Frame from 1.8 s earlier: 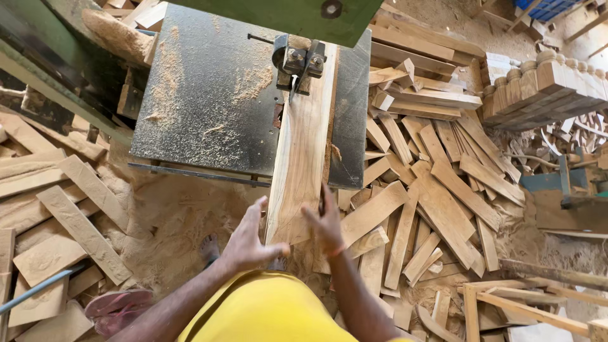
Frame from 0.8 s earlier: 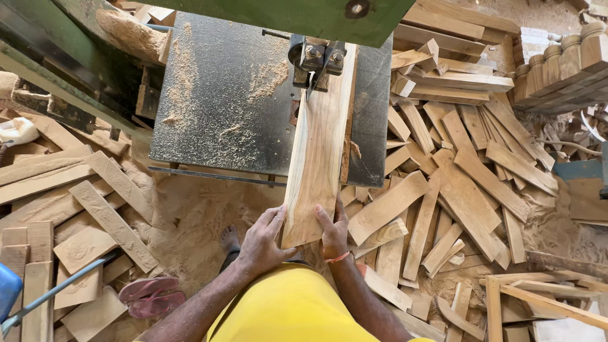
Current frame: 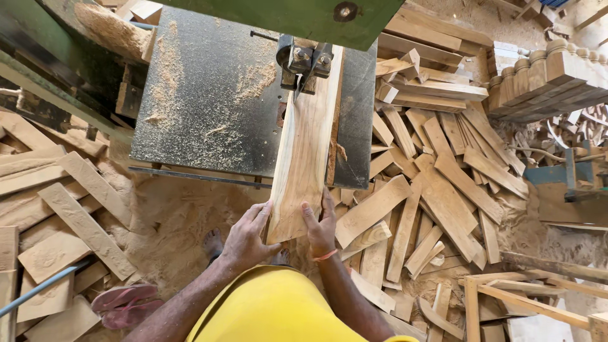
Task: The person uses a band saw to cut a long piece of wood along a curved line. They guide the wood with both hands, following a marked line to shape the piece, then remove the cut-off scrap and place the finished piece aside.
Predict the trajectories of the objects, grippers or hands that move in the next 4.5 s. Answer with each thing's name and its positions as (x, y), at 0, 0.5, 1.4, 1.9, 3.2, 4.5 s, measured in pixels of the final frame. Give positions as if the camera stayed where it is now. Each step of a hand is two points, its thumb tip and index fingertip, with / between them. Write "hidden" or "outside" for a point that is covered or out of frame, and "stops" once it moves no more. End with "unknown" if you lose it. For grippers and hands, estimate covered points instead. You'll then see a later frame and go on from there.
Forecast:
long wooden plank: (307, 143) (305, 143) (304, 138) (302, 138) (304, 130) (303, 124)
left hand: (280, 247)/(269, 200) (279, 243)/(268, 197) (277, 235)/(267, 189) (277, 231)/(268, 186) (281, 215)/(266, 170) (281, 202)/(268, 157)
right hand: (303, 204)/(318, 185) (303, 200)/(319, 181) (302, 190)/(320, 172) (302, 187)/(319, 169) (301, 172)/(319, 155) (304, 158)/(320, 142)

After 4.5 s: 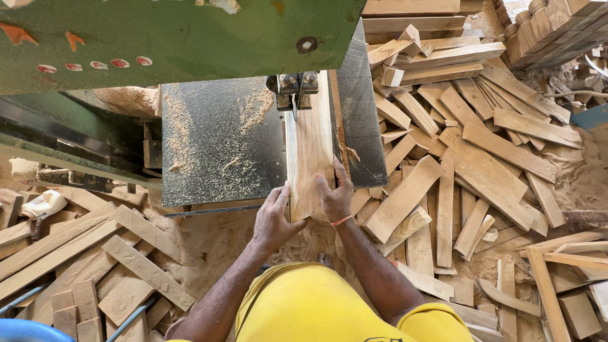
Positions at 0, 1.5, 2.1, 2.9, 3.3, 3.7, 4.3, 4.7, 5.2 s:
left hand: (306, 221)/(284, 182) (312, 209)/(289, 175) (315, 204)/(290, 170) (317, 197)/(290, 163) (317, 193)/(290, 160) (317, 191)/(291, 159) (313, 192)/(291, 162) (314, 191)/(291, 158) (317, 189)/(291, 158)
right hand: (318, 175)/(331, 155) (322, 164)/(332, 148) (323, 158)/(333, 144) (323, 151)/(335, 137) (322, 149)/(333, 134) (322, 148)/(333, 133) (322, 147)/(330, 132) (321, 142)/(330, 127) (323, 141)/(332, 125)

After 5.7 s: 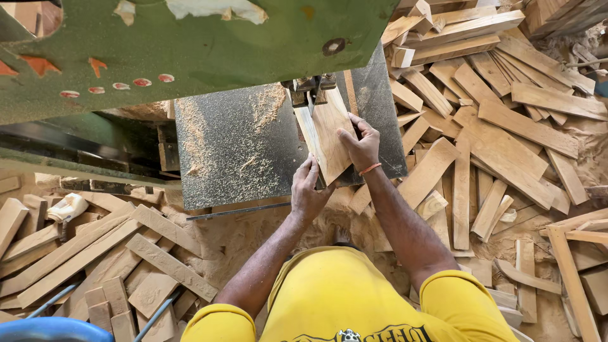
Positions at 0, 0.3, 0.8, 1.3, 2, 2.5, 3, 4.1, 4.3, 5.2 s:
long wooden plank: (328, 131) (327, 130) (327, 126) (326, 126) (327, 130) (327, 126) (326, 122) (329, 106) (328, 105) (327, 99)
curved wood offcut strip: hidden hidden hidden hidden hidden hidden hidden (292, 100) (285, 91) (280, 83)
left hand: (336, 182)/(313, 157) (335, 180)/(313, 154) (338, 174)/(313, 150) (339, 168)/(313, 145) (338, 179)/(320, 158) (335, 169)/(318, 150) (335, 161)/(321, 151) (330, 142)/(325, 140) (331, 137)/(325, 137) (327, 127)/(323, 129)
right hand: (339, 129)/(344, 113) (337, 126)/(344, 109) (336, 119)/(342, 103) (336, 112)/(341, 96) (337, 120)/(340, 104) (335, 111)/(337, 96) (331, 102)/(334, 86) (334, 82)/(334, 67) (333, 77)/(332, 63) (328, 65)/(326, 55)

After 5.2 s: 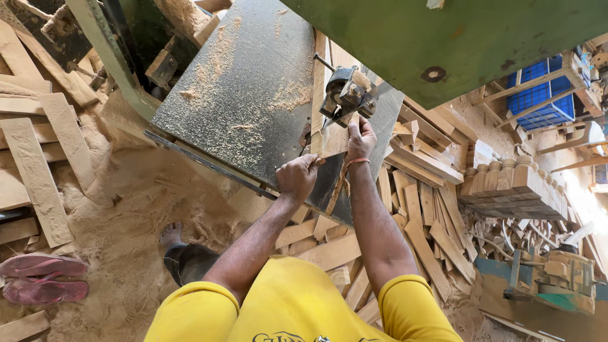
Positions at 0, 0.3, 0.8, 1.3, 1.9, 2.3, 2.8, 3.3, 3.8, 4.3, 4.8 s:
long wooden plank: (334, 136) (336, 137) (338, 157) (327, 180) (316, 226) (302, 251) (304, 248) (312, 244) (315, 238) stops
left hand: (321, 157)/(316, 157) (325, 162)/(316, 170) (327, 229)/(315, 188) (281, 280)/(281, 252) (268, 259)/(262, 256) (266, 194)/(261, 178) (279, 166)/(279, 154) (282, 163)/(283, 148) (284, 160)/(285, 146) (286, 157)/(288, 143) (287, 153)/(288, 139)
right hand: (353, 112)/(355, 104) (353, 117)/(356, 108) (350, 182)/(363, 172) (322, 250)/(328, 246) (318, 333)/(308, 317) outside outside/(324, 338) outside/(338, 331) (351, 337)/(345, 324) (356, 331)/(347, 319) (359, 324)/(349, 314)

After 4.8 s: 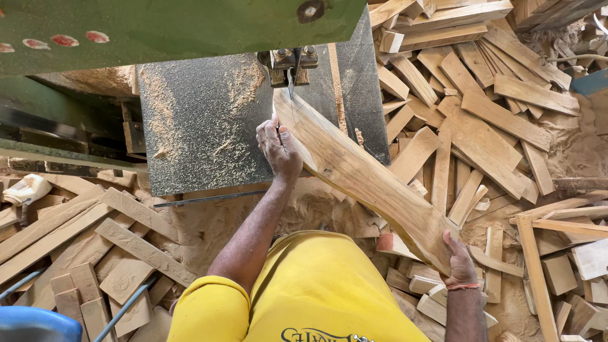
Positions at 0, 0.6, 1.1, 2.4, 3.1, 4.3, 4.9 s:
long wooden plank: (361, 179) (363, 172) (362, 171) (362, 166) (357, 169) (348, 177) (345, 177)
left hand: (281, 128)/(274, 114) (282, 124)/(275, 109) (281, 120)/(275, 106) (279, 112)/(273, 98) (280, 108)/(274, 95) (276, 104)/(272, 91) (274, 98)/(273, 87)
right hand: (448, 232)/(435, 226) (449, 223)/(435, 217) (449, 218)/(434, 214) (441, 218)/(429, 211) (430, 229)/(423, 221) (413, 244)/(408, 233) (406, 244)/(404, 234)

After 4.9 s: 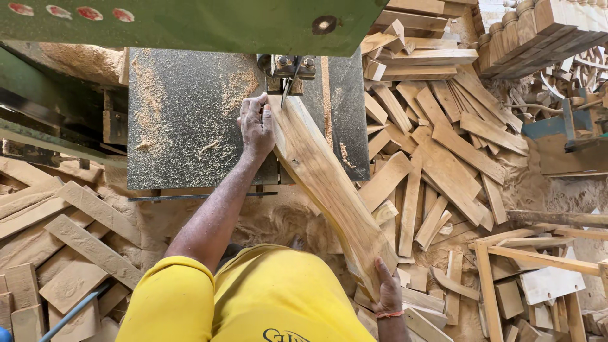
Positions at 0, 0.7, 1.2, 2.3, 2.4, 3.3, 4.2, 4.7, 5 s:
long wooden plank: (326, 190) (324, 193) (324, 193) (332, 190) (333, 189) (339, 189) (337, 188) (334, 187) (328, 187)
left hand: (266, 107)/(265, 96) (266, 114)/(264, 103) (266, 108)/(266, 98) (263, 118)/(260, 102) (263, 120)/(259, 103) (265, 119)/(262, 102) (265, 117)/(263, 103) (265, 112)/(264, 101) (265, 107)/(266, 96)
right hand: (379, 259)/(377, 250) (376, 269)/(375, 260) (370, 268)/(372, 256) (384, 257)/(382, 249) (387, 256)/(385, 246) (393, 250)/(391, 242) (391, 252)/(390, 241) (386, 252)/(386, 242) (378, 256)/(379, 247)

